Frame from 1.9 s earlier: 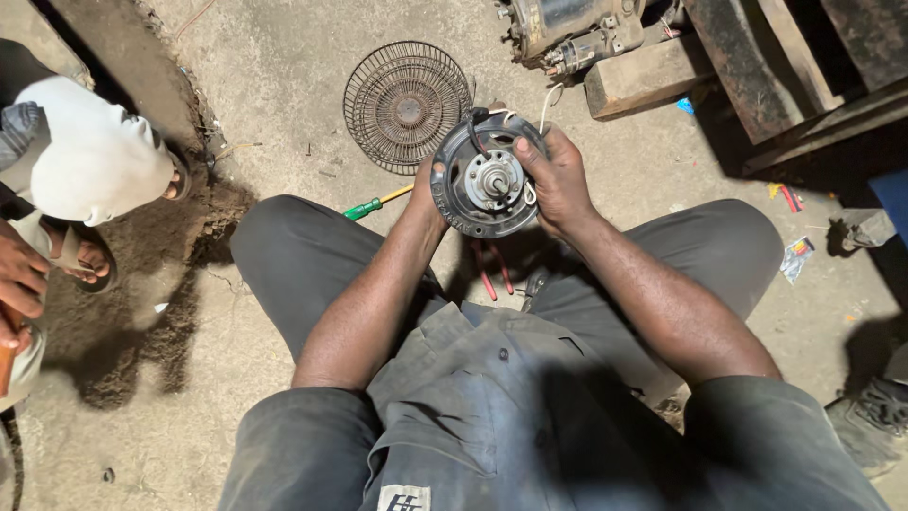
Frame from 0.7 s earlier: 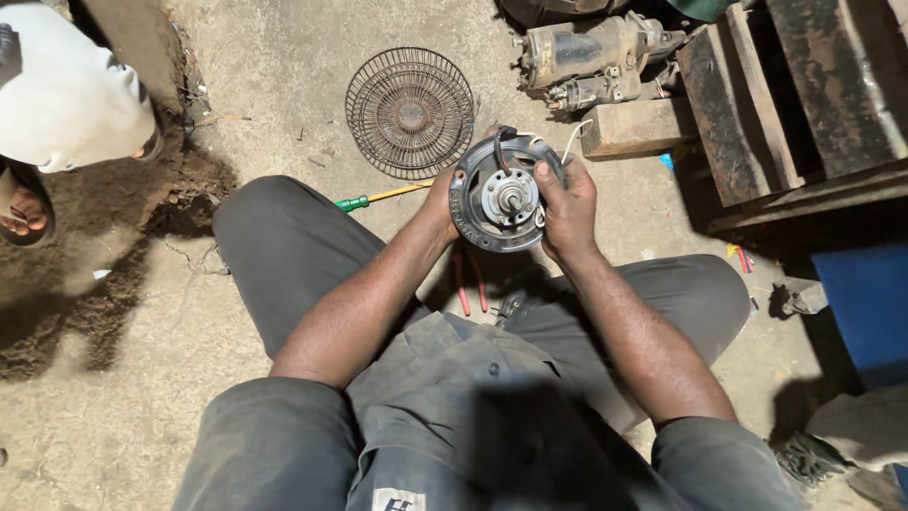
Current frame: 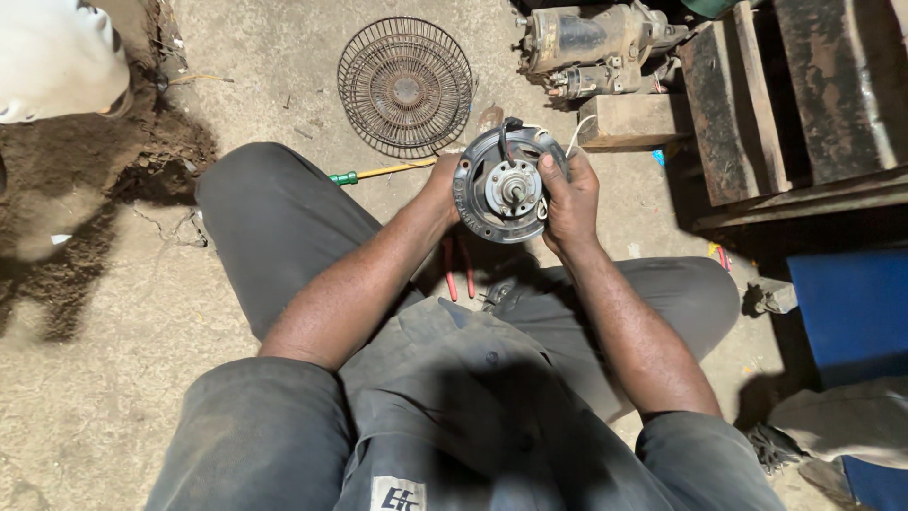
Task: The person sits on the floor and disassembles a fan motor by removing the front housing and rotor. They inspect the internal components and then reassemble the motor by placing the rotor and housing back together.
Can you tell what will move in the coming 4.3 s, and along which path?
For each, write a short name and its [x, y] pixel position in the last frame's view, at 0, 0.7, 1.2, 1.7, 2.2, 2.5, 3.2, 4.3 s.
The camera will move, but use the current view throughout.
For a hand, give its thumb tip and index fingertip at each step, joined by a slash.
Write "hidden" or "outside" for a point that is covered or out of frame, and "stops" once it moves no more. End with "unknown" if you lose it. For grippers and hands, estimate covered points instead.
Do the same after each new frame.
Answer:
right hand: [546, 155]/[544, 150] [524, 167]/[538, 141] [526, 166]/[539, 142] [526, 166]/[536, 142] [524, 169]/[536, 145] [522, 172]/[538, 148] [526, 172]/[543, 149] [535, 179]/[544, 153]

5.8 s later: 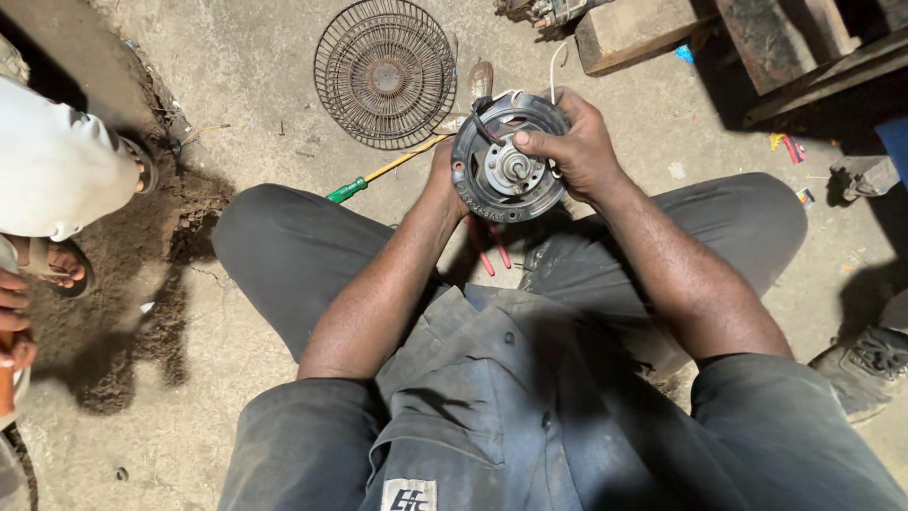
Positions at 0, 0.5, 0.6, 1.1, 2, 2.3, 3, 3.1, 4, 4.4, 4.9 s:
fan motor with round black mounting plate: [509, 158] [510, 157] [508, 158] [506, 158] [498, 164] [494, 169] [489, 120] [484, 114] [562, 109] [531, 110] [536, 104]
wire fan guard with solid rusty hub: [386, 77] [386, 77] [386, 77] [386, 77] [386, 77] [386, 77] [386, 77] [386, 77] [402, 52] [400, 40] [400, 40]
left hand: [477, 131]/[497, 128] [477, 134]/[493, 134] [477, 135]/[494, 132] [476, 132]/[495, 130] [467, 129]/[483, 127] [466, 132]/[473, 132] [440, 106]/[464, 96] [454, 109]/[468, 103] [376, 61]/[378, 81] [346, 39]/[352, 58] [361, 54]/[366, 71]
right hand: [519, 138]/[528, 108] [519, 138]/[529, 110] [517, 139]/[526, 110] [514, 140]/[524, 108] [509, 147]/[515, 118] [507, 152]/[513, 120] [534, 93]/[523, 93] [507, 124]/[503, 102] [532, 130]/[526, 114] [555, 133]/[555, 105] [551, 111]/[551, 105]

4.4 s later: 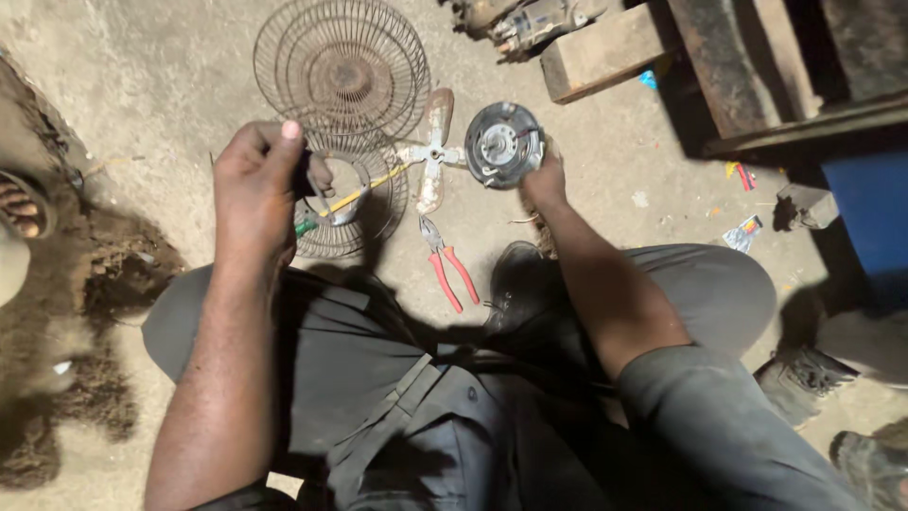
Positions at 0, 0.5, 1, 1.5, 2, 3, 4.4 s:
fan motor with round black mounting plate: [504, 145] [508, 140] [503, 110] [428, 182] [452, 202] [450, 206] [416, 192]
left hand: [291, 126]/[300, 144] [311, 136]/[318, 152] [324, 134]/[332, 141] [388, 165]/[389, 151] [439, 184]/[444, 194] [453, 235]/[439, 220] [360, 170]/[382, 161]
right hand: [527, 171]/[528, 141] [524, 150]/[524, 141] [529, 123]/[527, 112] [469, 167]/[499, 116] [452, 233]/[466, 181] [485, 191]/[454, 188] [449, 248]/[498, 193]

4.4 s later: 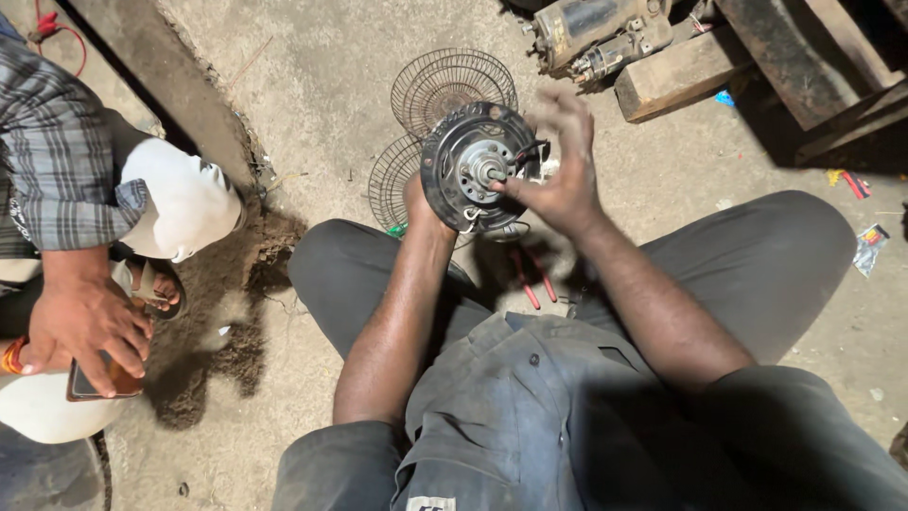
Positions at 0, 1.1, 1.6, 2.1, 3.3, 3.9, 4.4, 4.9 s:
fan motor with round black mounting plate: [480, 169] [509, 170] [490, 177] [499, 178] [497, 172] [522, 197] stops
left hand: [435, 151]/[452, 143] [460, 156]/[471, 157] [453, 153]/[464, 149] [467, 159]/[479, 159] [469, 160]/[480, 161] [498, 185]/[507, 188] stops
right hand: [500, 183]/[535, 124] [547, 141]/[519, 139] [510, 157]/[500, 151] [512, 161]/[507, 151] [501, 153]/[502, 143] [524, 175]/[526, 169] stops

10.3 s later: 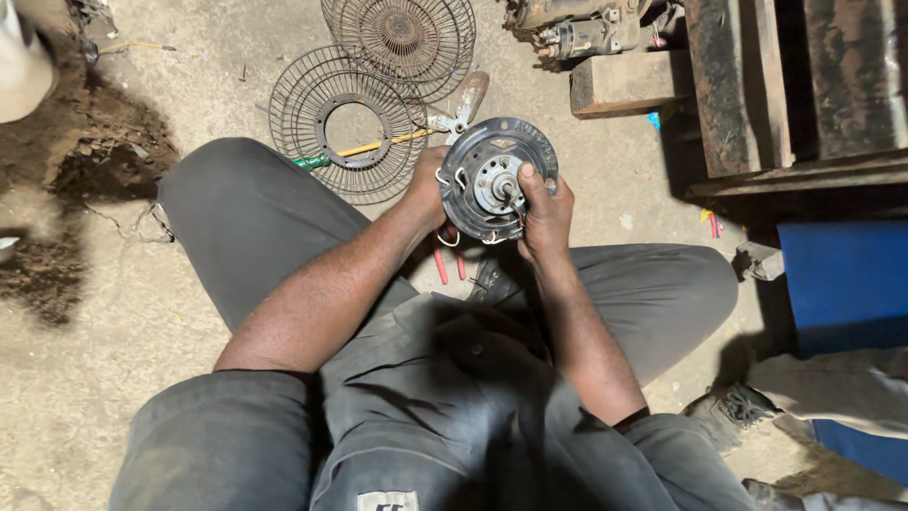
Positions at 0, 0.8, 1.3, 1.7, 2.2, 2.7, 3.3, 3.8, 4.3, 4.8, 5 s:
fan motor with round black mounting plate: [498, 179] [501, 187] [506, 181] [526, 162] [508, 192] [517, 207] [513, 182] [501, 190] [458, 145] [469, 172] [478, 168]
thin metal rod tool: hidden hidden hidden hidden hidden hidden hidden hidden [554, 162] [494, 177] hidden
left hand: [468, 157]/[476, 163] [473, 161]/[482, 167] [472, 145]/[483, 146] [512, 156]/[512, 143] [503, 183]/[504, 156] [510, 190]/[509, 173] [522, 225]/[512, 138] [499, 183]/[490, 166] [421, 119]/[421, 124] [447, 138]/[445, 141] [459, 139]/[455, 141]
right hand: [528, 166]/[521, 157] [531, 176]/[525, 167] [538, 177]/[535, 161] [555, 171]/[537, 152] [519, 171]/[496, 169] [521, 171]/[494, 168] [526, 175]/[503, 155] [537, 172]/[523, 169] [583, 170]/[578, 166] [525, 159]/[528, 152] [522, 157]/[503, 151]

